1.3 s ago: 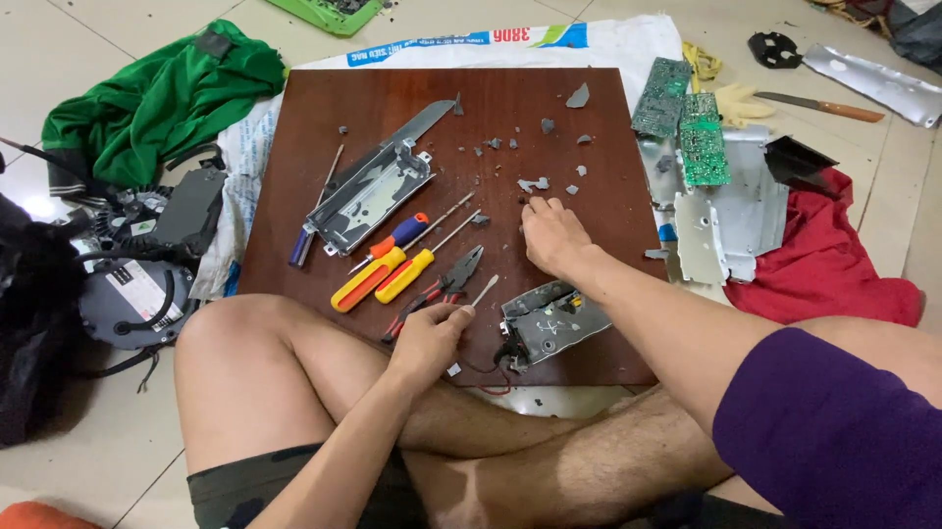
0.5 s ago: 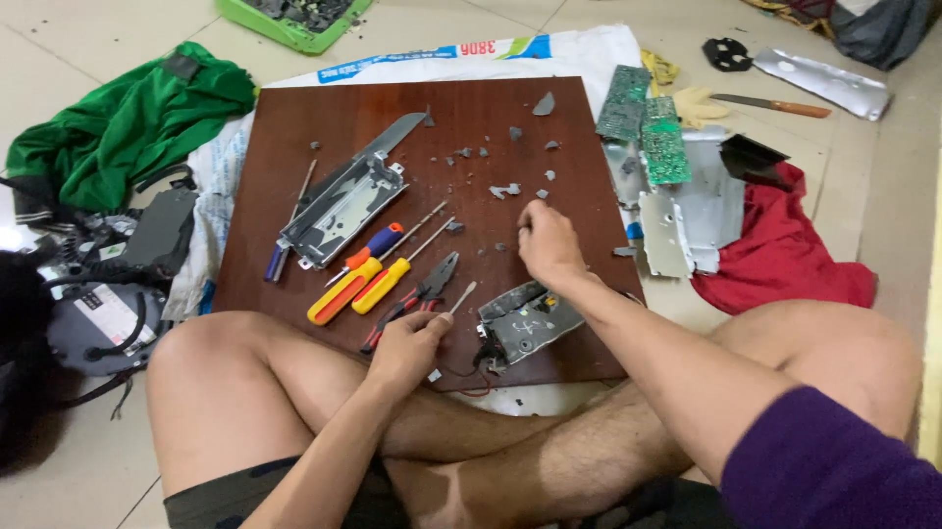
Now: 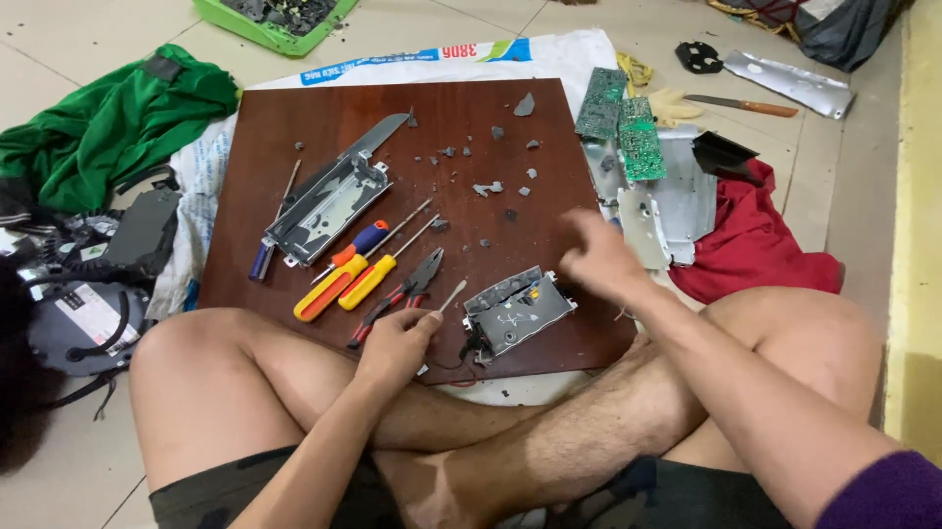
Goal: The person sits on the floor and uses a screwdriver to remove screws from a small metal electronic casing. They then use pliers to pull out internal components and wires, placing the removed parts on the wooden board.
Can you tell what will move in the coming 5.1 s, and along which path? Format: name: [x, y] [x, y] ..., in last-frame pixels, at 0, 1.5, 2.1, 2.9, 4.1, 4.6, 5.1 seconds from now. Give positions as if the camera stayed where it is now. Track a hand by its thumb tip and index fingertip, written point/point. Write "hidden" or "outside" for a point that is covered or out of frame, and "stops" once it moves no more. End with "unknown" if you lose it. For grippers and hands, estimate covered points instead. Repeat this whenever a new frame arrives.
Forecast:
small metal electronic casing with wires: [518, 312] [526, 285] [503, 279] [501, 302] [504, 292] [513, 287] [501, 295]
flathead screwdriver with amber handle: [439, 312] [448, 321] [446, 323] [465, 307] hidden [462, 325] [448, 318]
left hand: [442, 320]/[441, 318] [449, 329]/[448, 323] [446, 330]/[454, 325] [449, 319]/[443, 324] [461, 336]/[459, 335] [486, 315]/[484, 299] [455, 322]/[463, 328]
right hand: [567, 256]/[567, 215] [515, 295]/[557, 267] [479, 279]/[522, 215] [475, 311]/[510, 249] [489, 272]/[519, 245] stops

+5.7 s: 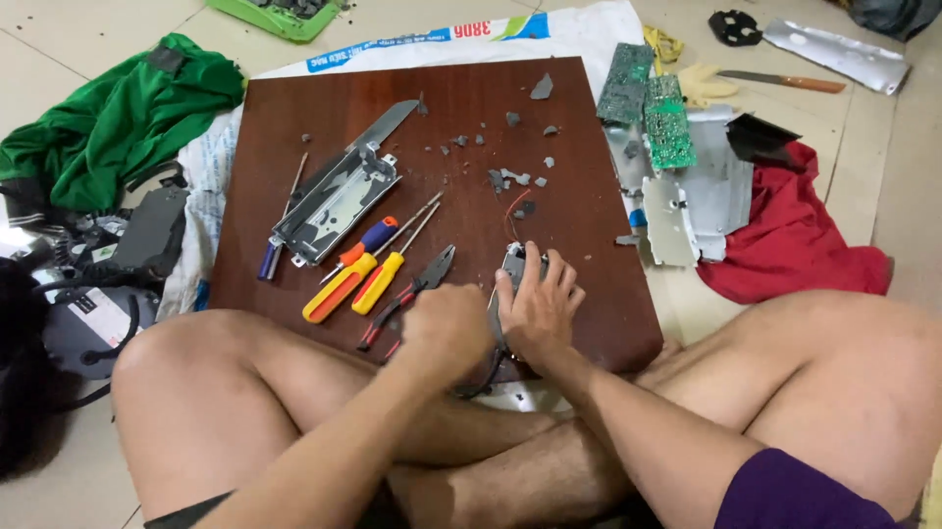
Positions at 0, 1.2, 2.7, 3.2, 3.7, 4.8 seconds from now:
small metal electronic casing with wires: [520, 297] [504, 307] [505, 303] [513, 304] [503, 306] [511, 311]
flathead screwdriver with amber handle: [439, 317] hidden [466, 317] [461, 313] [456, 309] hidden
left hand: [460, 321]/[469, 318] [441, 347]/[449, 342] [451, 323]/[460, 327] [462, 316]/[460, 319] [452, 308]/[450, 310] [472, 303]/[471, 309]
right hand: [501, 273]/[531, 246] [500, 277]/[526, 250] [498, 278]/[526, 250] [499, 279]/[526, 251] [479, 292]/[526, 251] [488, 303]/[522, 255]

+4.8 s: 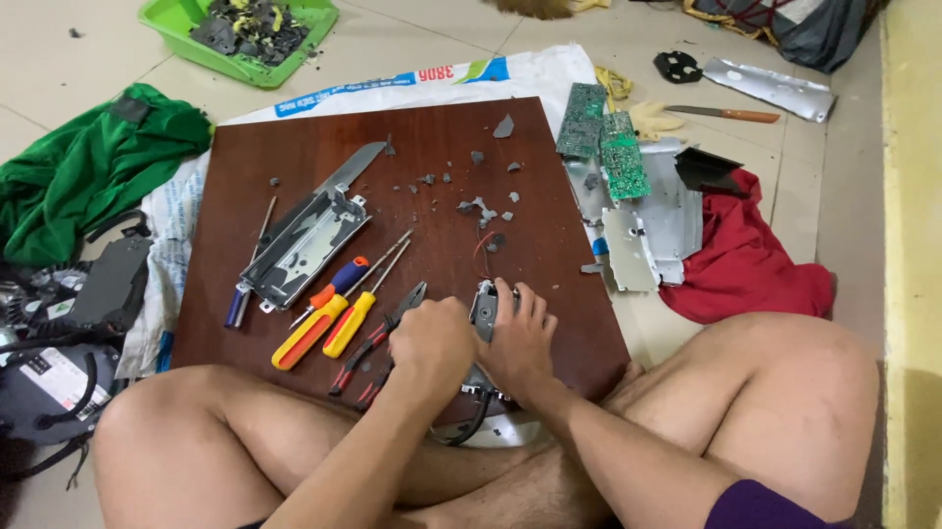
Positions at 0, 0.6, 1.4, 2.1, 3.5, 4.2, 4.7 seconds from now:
small metal electronic casing with wires: [492, 336] [484, 336] [482, 339] [481, 327] [474, 324] [497, 355] [498, 358]
flathead screwdriver with amber handle: hidden [451, 314] [441, 361] hidden [414, 350] [438, 355] hidden
left hand: [453, 331]/[452, 337] [441, 315]/[442, 314] [429, 364]/[433, 364] [416, 370]/[419, 380] [412, 370]/[413, 351] [421, 360]/[430, 357] [438, 330]/[441, 333]
right hand: [468, 329]/[500, 280] [469, 332]/[501, 279] [470, 331]/[500, 281] [463, 327]/[505, 284] [475, 333]/[474, 265] [476, 414]/[495, 314] [481, 410]/[498, 321]

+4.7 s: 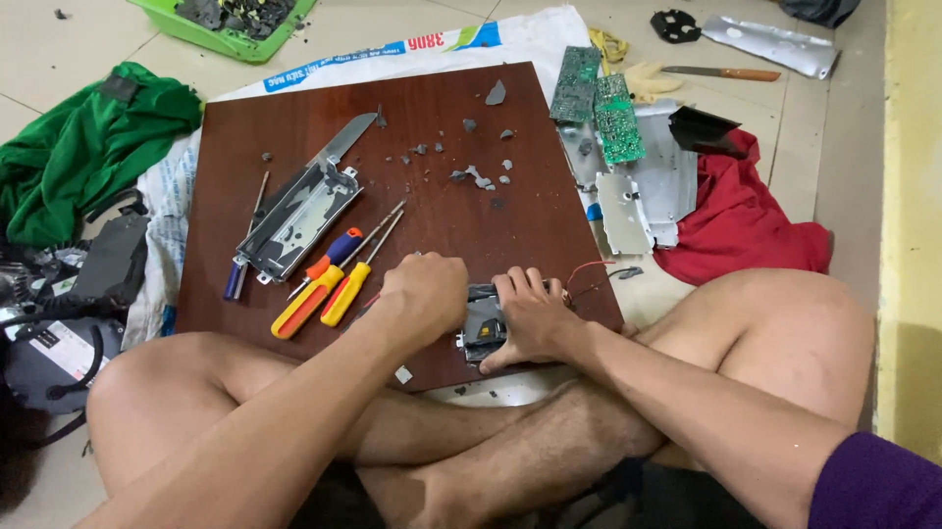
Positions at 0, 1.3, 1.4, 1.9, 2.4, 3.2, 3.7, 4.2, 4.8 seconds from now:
small metal electronic casing with wires: [500, 320] [503, 315] [502, 319] [507, 322] [499, 336] [487, 339] [488, 336] [475, 335] [480, 329]
flathead screwdriver with amber handle: hidden hidden [442, 284] [437, 314] hidden hidden hidden hidden hidden
left hand: [441, 293]/[444, 297] [438, 301]/[439, 298] [430, 296]/[432, 287] [423, 325]/[434, 319] [435, 330]/[446, 328] [431, 325]/[436, 325] [432, 324]/[433, 325] [427, 326]/[434, 327] [424, 322]/[426, 318]
right hand: [485, 370]/[500, 285] [470, 360]/[496, 281] [460, 325]/[472, 275] [461, 288]/[474, 285] [466, 279]/[477, 279] [481, 286]/[484, 284] [497, 269]/[495, 276] [435, 334]/[495, 301] [482, 358]/[479, 284]

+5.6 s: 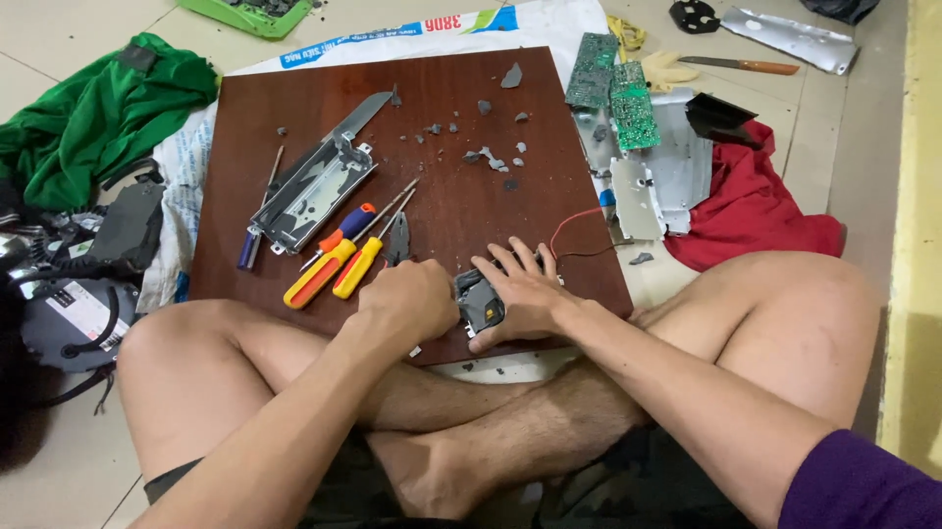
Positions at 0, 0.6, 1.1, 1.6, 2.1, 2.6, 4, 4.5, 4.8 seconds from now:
small metal electronic casing with wires: [495, 300] [510, 290] [492, 279] [492, 297] [490, 299] [497, 302] [511, 296] [500, 284] [504, 289]
left hand: [437, 305]/[434, 304] [470, 296]/[469, 290] [466, 324]/[460, 307] [433, 298]/[436, 298] [426, 309]/[430, 306] [447, 288]/[442, 291] [459, 269]/[464, 276] [480, 314]/[463, 299] [446, 275]/[446, 273]
right hand: [469, 350]/[477, 261] [481, 325]/[483, 278] [484, 300]/[477, 258] [465, 342]/[475, 267] [455, 340]/[474, 265] [462, 342]/[479, 270] [475, 319]/[495, 263] [484, 305]/[496, 254] [473, 312]/[498, 255]

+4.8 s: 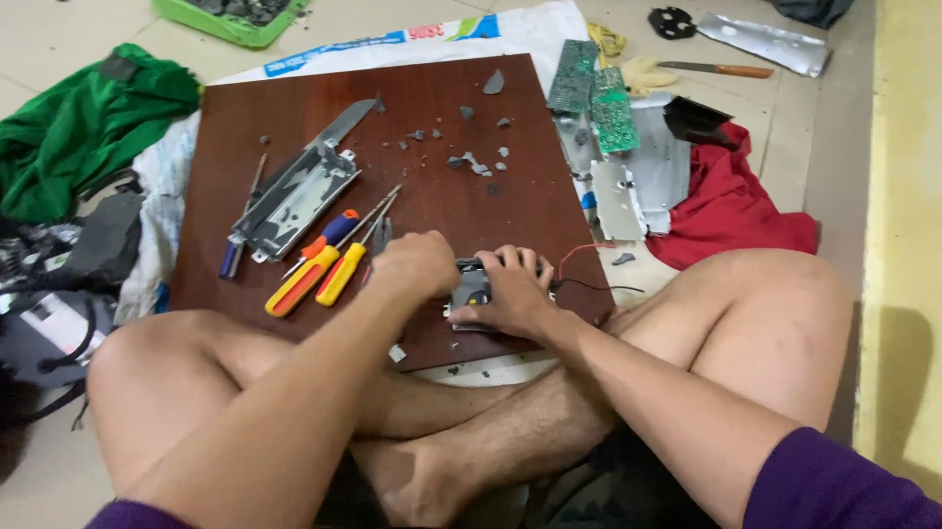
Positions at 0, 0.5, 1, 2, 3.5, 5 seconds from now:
small metal electronic casing with wires: [487, 292] [488, 291] [489, 292] [482, 288] [513, 287] [512, 303]
flathead screwdriver with amber handle: hidden hidden hidden hidden [365, 275] [344, 313]
left hand: [429, 280]/[429, 278] [431, 281]/[428, 282] [421, 273]/[414, 276] [456, 324]/[447, 308] [354, 291]/[340, 274] [469, 298]/[470, 289]
right hand: [456, 316]/[482, 259] [454, 315]/[479, 260] [454, 317]/[478, 260] [469, 314]/[475, 264] [483, 295]/[513, 261] [486, 313]/[507, 274]

